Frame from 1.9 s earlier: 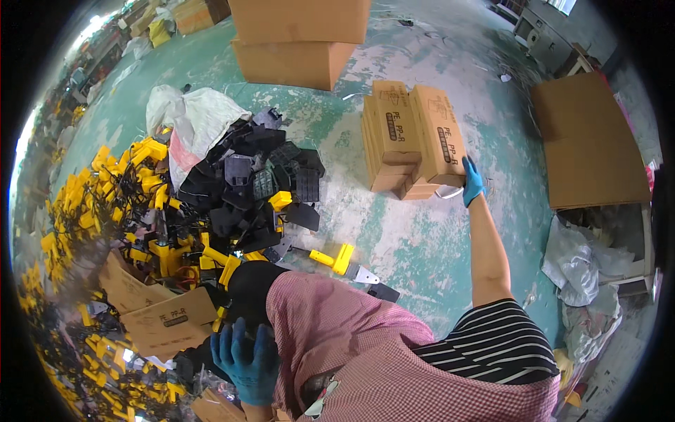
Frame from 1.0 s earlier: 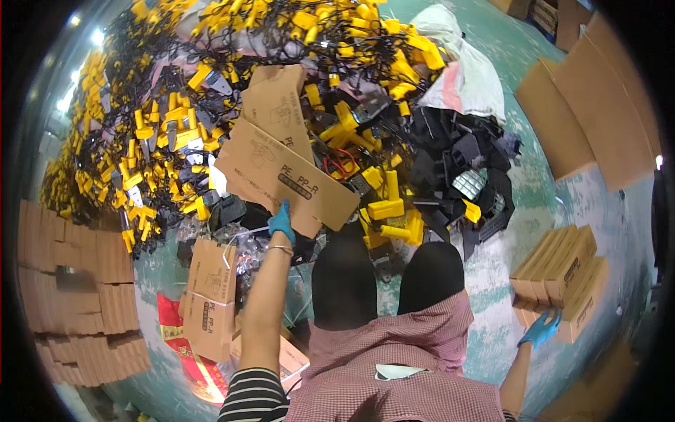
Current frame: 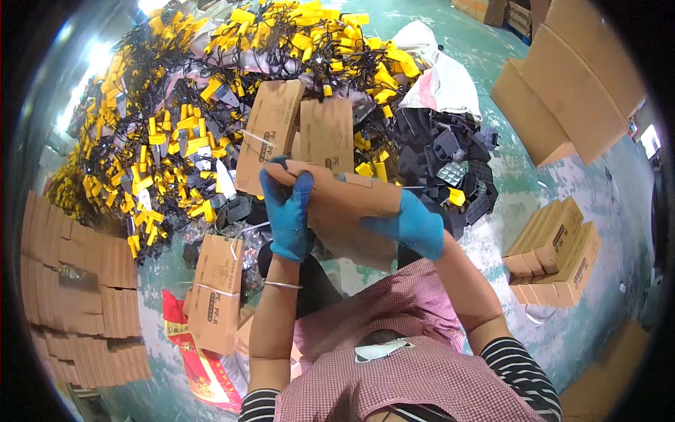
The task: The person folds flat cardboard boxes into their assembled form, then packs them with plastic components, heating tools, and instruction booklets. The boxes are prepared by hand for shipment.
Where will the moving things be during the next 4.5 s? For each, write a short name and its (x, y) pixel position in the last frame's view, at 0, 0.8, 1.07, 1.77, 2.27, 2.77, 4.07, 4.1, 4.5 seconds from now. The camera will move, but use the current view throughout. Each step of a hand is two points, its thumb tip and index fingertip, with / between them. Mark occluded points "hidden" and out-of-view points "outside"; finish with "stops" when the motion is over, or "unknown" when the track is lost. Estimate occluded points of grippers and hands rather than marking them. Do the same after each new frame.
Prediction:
brown PE PP-R cardboard box: (343, 211) (382, 258) (380, 273) (376, 282) (291, 247) (382, 293) (350, 247) (350, 246) (353, 269)
black plastic base plate: (461, 222) (461, 222) (461, 222) (461, 222) (461, 222) (461, 222) (441, 221) (434, 224) hidden
left hand: (307, 178)/(283, 158) (357, 266)/(341, 229) (366, 283)/(358, 248) (369, 306)/(369, 267) (128, 246)/(140, 224) (257, 300)/(232, 254) (331, 295)/(333, 249) (335, 291)/(337, 245) (325, 310)/(332, 271)
right hand: (361, 218)/(350, 183) (393, 256)/(402, 221) (407, 275)/(400, 239) (385, 276)/(391, 248) (411, 260)/(405, 243) (468, 234)/(473, 225) (443, 250)/(450, 243) (434, 252)/(441, 245) (459, 219)/(451, 215)

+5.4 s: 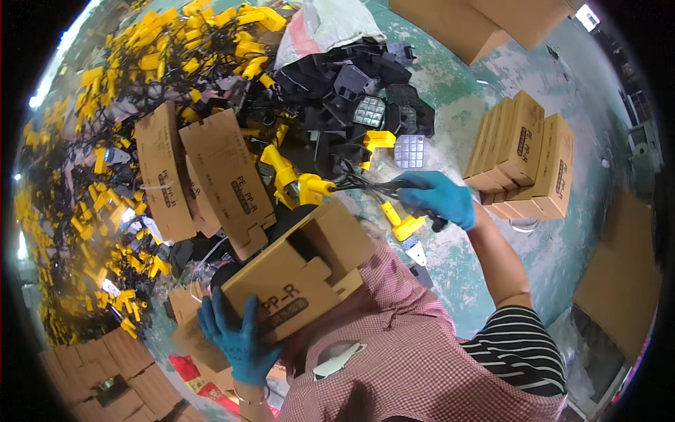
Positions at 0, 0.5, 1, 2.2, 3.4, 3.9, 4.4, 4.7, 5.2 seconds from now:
brown PE PP-R cardboard box: (283, 283) (282, 297) (277, 303) (321, 316) (253, 281) (220, 250) (250, 284) (252, 297) (275, 274)
yellow corded heating tool: (311, 190) (399, 195) (423, 199) (384, 243) (311, 306) (303, 280) (277, 263) hidden hidden
left hand: (285, 328)/(251, 296) (279, 345)/(241, 316) (278, 351)/(244, 318) (321, 316)/(309, 276) (297, 316)/(252, 281) (276, 298)/(253, 294) (270, 285)/(267, 275) (298, 320)/(219, 296) (215, 278)/(209, 269)
right hand: (408, 189)/(400, 191) (419, 198)/(421, 181) (442, 212)/(447, 197) (412, 194)/(388, 217) (286, 334)/(271, 314) (280, 262)/(275, 257) (283, 285)/(235, 274) (275, 290)/(249, 277) (306, 304)/(293, 295)

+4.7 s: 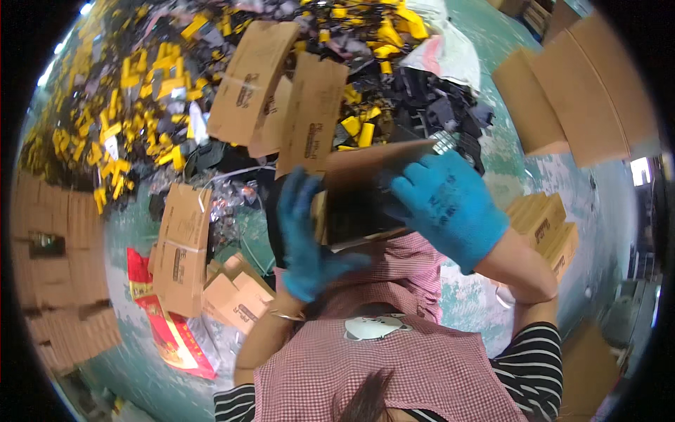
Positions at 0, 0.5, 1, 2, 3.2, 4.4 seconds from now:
brown PE PP-R cardboard box: (369, 200) (350, 191) (367, 211) (407, 207) (384, 204) (421, 261)
clear bag of small parts: hidden hidden (241, 200) (374, 213) hidden hidden
left hand: (374, 250)/(326, 184) (266, 184)/(258, 174) (245, 224)/(245, 217) (339, 207)/(287, 154) (351, 228)/(348, 196) (360, 264)/(376, 255)
right hand: (395, 205)/(389, 181) (413, 231)/(399, 220) (435, 267)/(403, 245) (412, 214)/(432, 161) (392, 229)/(384, 198) (378, 286)/(383, 271)

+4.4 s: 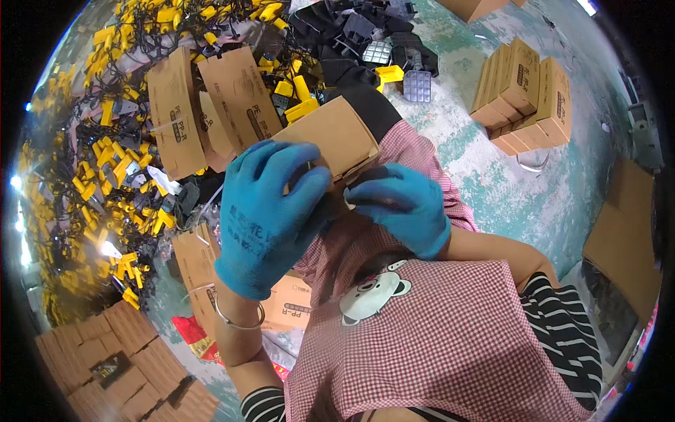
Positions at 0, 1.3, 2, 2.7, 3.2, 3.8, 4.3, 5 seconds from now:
brown PE PP-R cardboard box: (329, 146) (339, 151) (348, 159) (531, 39) (519, 75) (526, 65) stops
brown PE PP-R cardboard box: (241, 100) (241, 100) (241, 100) (241, 100) (241, 100) (217, 85) (274, 99) (325, 144)
left hand: (320, 200)/(321, 179) (286, 131)/(298, 106) (339, 195)/(322, 136) (392, 160)/(406, 138) (263, 129)/(244, 109) (241, 101)/(230, 80) (226, 79)/(198, 70) (306, 157)/(274, 114)
right hand: (360, 211)/(351, 192) (358, 184)/(356, 194) (392, 205)/(378, 196) (548, 83)/(541, 71) (528, 98)/(541, 90) (438, 54)/(447, 41) (308, 87)/(286, 65) (343, 137)/(323, 97)

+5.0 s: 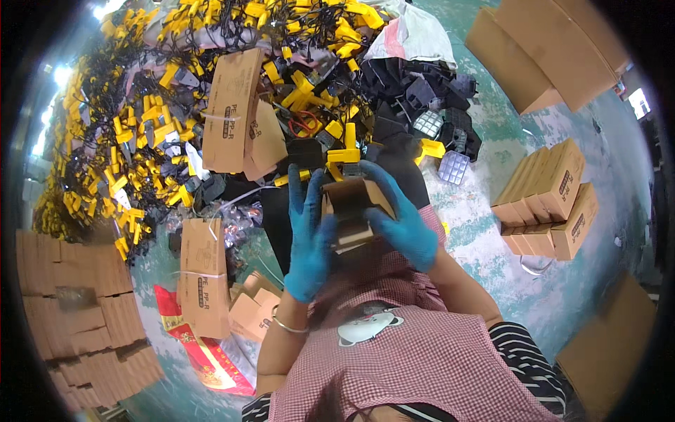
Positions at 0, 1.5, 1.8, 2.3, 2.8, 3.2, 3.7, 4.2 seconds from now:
brown PE PP-R cardboard box: (353, 214) (213, 300) (216, 329) (309, 235) (306, 219) (307, 223) (324, 234) (323, 225)
black plastic base plate: (454, 168) (454, 168) (441, 170) (458, 164) (366, 176) (379, 182) hidden hidden
yellow corded heating tool: (445, 228) (445, 228) (445, 228) (445, 228) (445, 228) (437, 233) (430, 238) (476, 207)
left hand: (335, 218)/(321, 173) (92, 250)/(102, 241) (114, 273)/(117, 279) (293, 272)/(285, 213) (315, 260)/(295, 202) (314, 268)/(292, 212) (309, 277)/(288, 223) (307, 271)/(299, 216)
right hand: (370, 211)/(366, 171) (468, 183)/(473, 178) (451, 161)/(454, 159) (477, 179)/(483, 158) (406, 189)/(401, 168) (404, 179)/(401, 162) (413, 199)/(414, 197) (515, 189)/(515, 186)

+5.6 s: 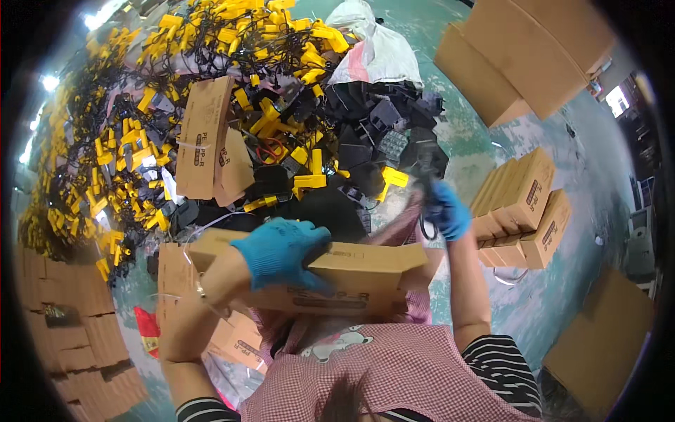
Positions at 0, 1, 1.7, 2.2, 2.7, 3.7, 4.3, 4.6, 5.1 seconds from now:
brown PE PP-R cardboard box: (322, 276) (311, 242) (293, 237) (334, 235) (303, 254) (272, 227) (279, 244) (267, 243) (269, 237)
yellow corded heating tool: (428, 216) (331, 251) hidden hidden hidden hidden hidden hidden hidden
clear bag of small parts: hidden hidden hidden hidden (212, 250) (280, 232) hidden hidden hidden
left hand: (323, 289)/(322, 241) (291, 285)/(273, 236) (295, 280)/(273, 236) (235, 222)/(232, 219) (212, 251)/(213, 244) (247, 245)/(236, 211) (240, 252)/(239, 231) (246, 274)/(239, 238) (248, 256)/(238, 240)
right hand: (431, 182)/(415, 182) (346, 283)/(314, 255) (310, 294)/(263, 264) (356, 253)/(334, 233) (350, 276)/(338, 270) (307, 229)/(325, 167) (329, 230)/(306, 215) (306, 265)/(284, 227) (305, 254)/(281, 218)

